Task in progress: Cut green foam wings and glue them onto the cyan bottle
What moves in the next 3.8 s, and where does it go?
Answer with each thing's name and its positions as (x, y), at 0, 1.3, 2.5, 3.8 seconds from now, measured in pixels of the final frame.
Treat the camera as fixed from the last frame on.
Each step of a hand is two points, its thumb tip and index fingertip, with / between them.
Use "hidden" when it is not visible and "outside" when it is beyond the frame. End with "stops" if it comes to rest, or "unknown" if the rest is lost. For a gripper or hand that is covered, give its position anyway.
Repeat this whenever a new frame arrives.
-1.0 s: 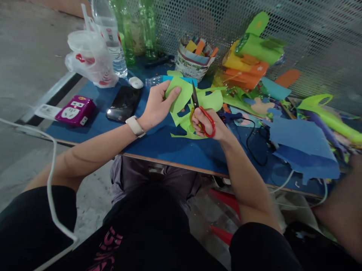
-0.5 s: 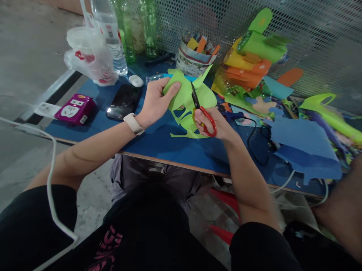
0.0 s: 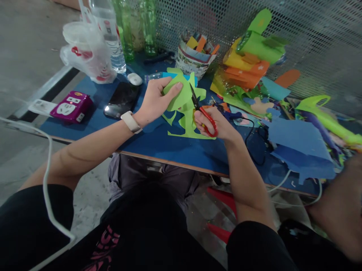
rounded green foam wing: hidden (179, 101) (180, 104) (179, 108)

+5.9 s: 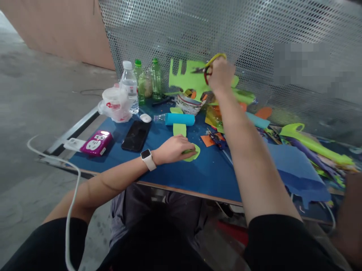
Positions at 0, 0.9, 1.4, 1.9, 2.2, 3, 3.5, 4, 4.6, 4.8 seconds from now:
red and yellow scissors: (208, 69) (212, 98) (204, 116) (199, 118) stops
green foam sheet with cutouts: (195, 78) (193, 90) stops
rounded green foam wing: (189, 150) (191, 151) (189, 150) (188, 148) (185, 145) (188, 130) (187, 129) (190, 131) stops
rounded green foam wing: (193, 154) (193, 154) (193, 154) (193, 154) (193, 154) (196, 146) (198, 143) (198, 143) (201, 128) (203, 126)
left hand: (196, 154)/(190, 155) (195, 157)/(190, 158) (192, 150)/(191, 155) (190, 149)/(189, 152) (186, 140)/(185, 142) (190, 124)/(180, 130) (189, 124)/(178, 130) (191, 127)/(180, 132) (189, 128)/(180, 133) (188, 130)/(181, 133)
right hand: (214, 72)/(211, 72) (199, 105)/(209, 108) (207, 118)/(205, 116) (204, 122)/(199, 118) (189, 150)/(191, 140) (186, 151)/(190, 145) (185, 155)/(188, 142) (187, 151)/(187, 144) (191, 149)/(193, 134) (192, 149)/(196, 138)

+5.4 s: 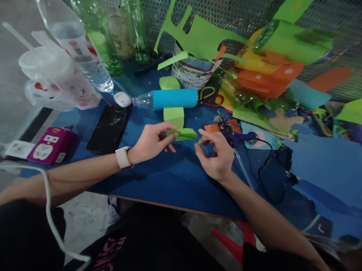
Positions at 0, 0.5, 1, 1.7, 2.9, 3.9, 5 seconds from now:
rounded green foam wing: (181, 133) (185, 142) (185, 142) (186, 138) (189, 135) (188, 136) (180, 146)
rounded green foam wing: (187, 135) (187, 154) (181, 164) (182, 166) (186, 165) (184, 164) (174, 179)
left hand: (178, 133)/(178, 134) (176, 139)/(187, 139) (189, 143)/(179, 139) (189, 144)/(178, 148) (189, 142)/(176, 153) (193, 151)/(179, 158) (190, 148)/(177, 161)
right hand: (199, 142)/(195, 132) (189, 141)/(191, 141) (196, 142)/(196, 143) (187, 146)/(195, 141) (188, 145)/(191, 144) (188, 146)/(190, 144) (183, 154)/(186, 154)

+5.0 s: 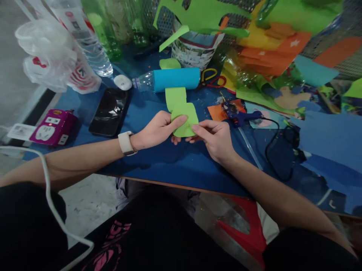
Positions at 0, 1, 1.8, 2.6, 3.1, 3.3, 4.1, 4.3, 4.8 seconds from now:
red and yellow scissors: (212, 78) (212, 78) (245, 67) (206, 137) (197, 138) (196, 139) (197, 139) stops
rounded green foam wing: (185, 120) (183, 121) (181, 117) (174, 101) (174, 103) (174, 106) (174, 105) (173, 104) (172, 103)
rounded green foam wing: (185, 121) (183, 122) (182, 118) (174, 102) (175, 104) (174, 106) (175, 106) (174, 104) (173, 104)
left hand: (196, 116)/(182, 139) (194, 114)/(181, 135) (190, 109)/(181, 135) (177, 95)/(162, 122) (175, 97)/(156, 122) (177, 99)/(157, 122) (179, 99)/(156, 123) stops
right hand: (189, 126)/(191, 130) (189, 118)/(193, 128) (250, 57)/(265, 66) (196, 138)/(194, 145) (186, 139)/(189, 149) (185, 138)/(189, 149) (182, 139)/(190, 148) (182, 140)/(191, 150) (183, 140)/(191, 151)

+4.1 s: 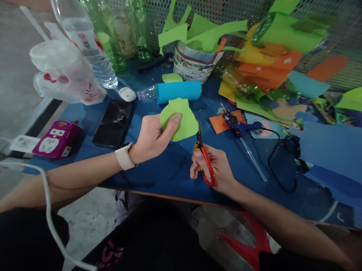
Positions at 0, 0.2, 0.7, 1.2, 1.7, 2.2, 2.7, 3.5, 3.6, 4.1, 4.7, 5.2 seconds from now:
rounded green foam wing: (180, 120) (179, 119) (178, 118) (178, 119) (179, 117) (178, 118) (181, 123) (181, 124) (181, 124) (181, 124) (181, 124) (183, 127)
rounded green foam wing: (180, 121) (180, 120) (179, 119) (179, 120) (179, 118) (179, 119) (181, 124) (181, 125) (181, 125) (181, 124) (181, 125) (183, 128)
left hand: (186, 115)/(161, 136) (186, 115)/(161, 135) (188, 117)/(161, 134) (184, 114)/(163, 136) (184, 113)/(168, 136) (182, 111)/(170, 135) (187, 117)/(167, 137) (188, 117)/(167, 139) (186, 117)/(169, 141) (185, 116)/(168, 138) (186, 116)/(168, 138) (189, 120)/(164, 140)
right hand: (187, 153)/(194, 160) (188, 154)/(196, 162) (188, 154)/(196, 163) (190, 153)/(196, 161) (191, 151)/(196, 161) (191, 152)/(198, 162) (195, 153)/(198, 163) (195, 150)/(199, 164) (195, 150)/(197, 165) (193, 152)/(198, 166) (190, 153)/(201, 167) (193, 153)/(204, 167)

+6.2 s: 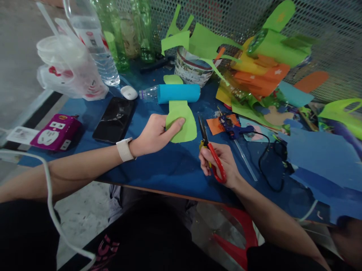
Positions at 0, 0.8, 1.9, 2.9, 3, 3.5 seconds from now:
red and yellow scissors: (208, 148) (204, 148) (204, 149) (202, 154) (202, 154) (207, 153)
rounded green foam wing: (183, 124) (183, 125) (184, 127) (185, 131) (185, 131) (185, 136)
rounded green foam wing: (183, 125) (183, 126) (184, 127) (186, 131) (185, 131) (186, 136)
left hand: (188, 118)/(164, 134) (186, 122)/(164, 135) (187, 122)/(165, 137) (190, 126)/(166, 139) (190, 126)/(166, 140) (192, 131)/(167, 143)
right hand: (197, 148)/(204, 164) (190, 150)/(204, 164) (193, 151)/(201, 166) (192, 151)/(195, 164) (191, 150)/(195, 163) (196, 152)/(201, 164)

